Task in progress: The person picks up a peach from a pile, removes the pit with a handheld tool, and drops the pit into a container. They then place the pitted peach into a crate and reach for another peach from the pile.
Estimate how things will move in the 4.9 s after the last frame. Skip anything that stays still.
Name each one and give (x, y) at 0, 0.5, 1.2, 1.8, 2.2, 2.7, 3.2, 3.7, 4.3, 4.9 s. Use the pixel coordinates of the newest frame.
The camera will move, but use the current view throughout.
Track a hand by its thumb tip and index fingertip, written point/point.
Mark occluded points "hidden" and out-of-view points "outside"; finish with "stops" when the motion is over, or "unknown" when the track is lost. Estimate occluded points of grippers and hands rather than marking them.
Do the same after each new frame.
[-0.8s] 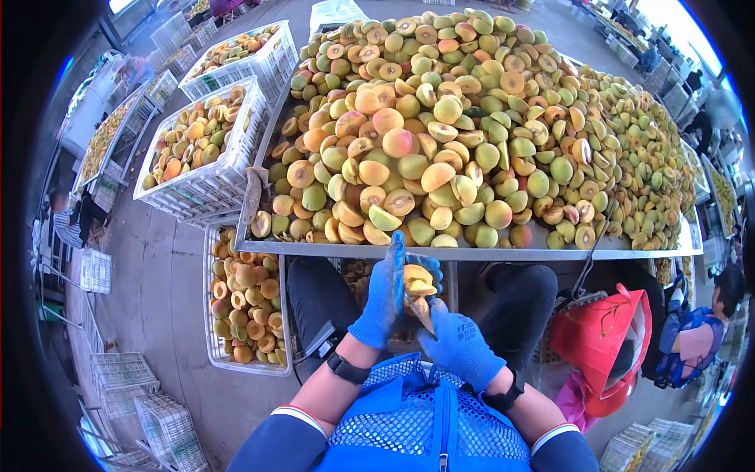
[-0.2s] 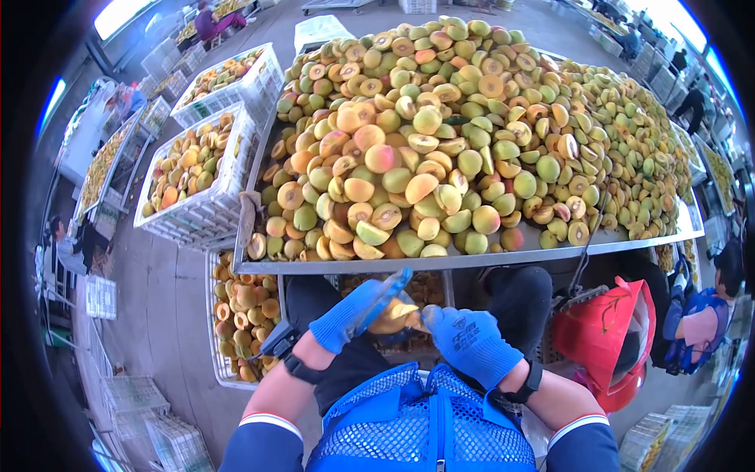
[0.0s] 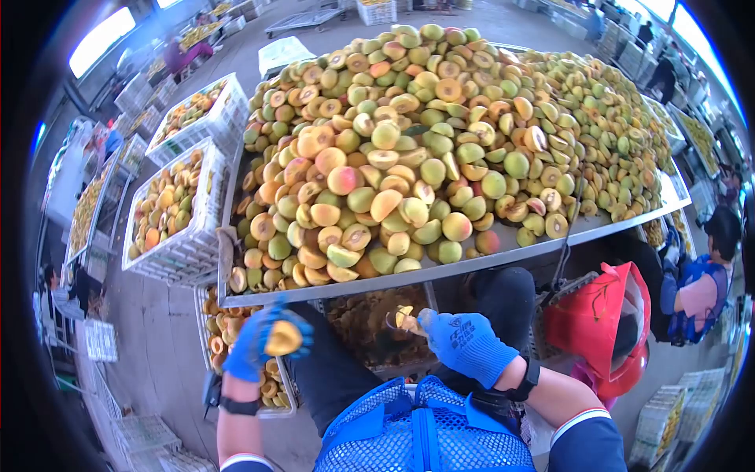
wooden-handled pitting tool: (408, 323) (447, 307) (421, 328) (384, 336) (396, 330) (395, 328) (416, 350) (409, 338) (402, 325) (412, 353)
orange peach half: (386, 204) (386, 204) (386, 204) (386, 204) (386, 204) (389, 200) (311, 262) (253, 379) (282, 344) (341, 342)
left hand: (277, 300)/(301, 330) (217, 324)/(200, 318) (397, 338)/(394, 326) (383, 334)/(386, 325) (383, 305)/(372, 286) (391, 215)/(396, 186) (303, 261)/(316, 231) (235, 370)/(250, 355) (246, 334)/(273, 316) (311, 324)/(333, 313)
right hand: (430, 335)/(430, 322) (440, 326)/(452, 315) (411, 342)/(415, 336) (388, 352)/(390, 344) (386, 345)/(391, 339) (387, 344)/(389, 338) (402, 337)/(402, 343) (404, 333)/(404, 337) (387, 315)/(386, 316) (425, 367)/(417, 341)

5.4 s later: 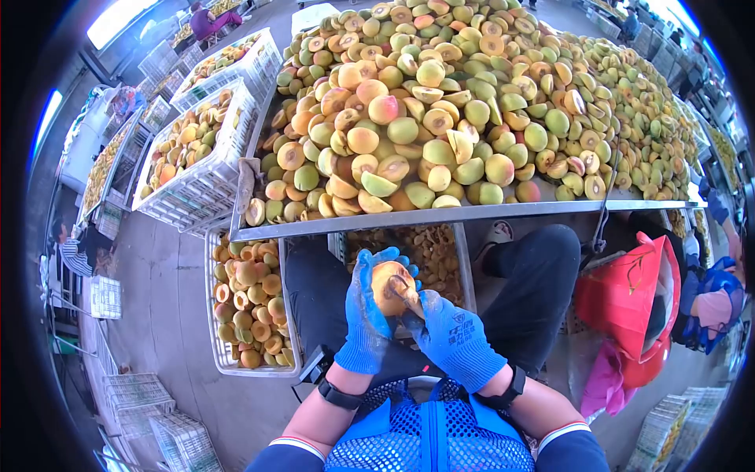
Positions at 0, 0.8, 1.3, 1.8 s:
wooden-handled pitting tool: (409, 297) (393, 316) (381, 314) (410, 305)
orange peach half: (390, 287) (386, 292) (373, 286) (350, 273)
left hand: (361, 254)/(394, 253) (370, 258)/(390, 269) (335, 255)/(381, 256) (316, 247)/(348, 245)
right hand: (411, 318)/(424, 303) (405, 339)/(412, 322) (377, 344)/(380, 330) (412, 326)/(419, 308)

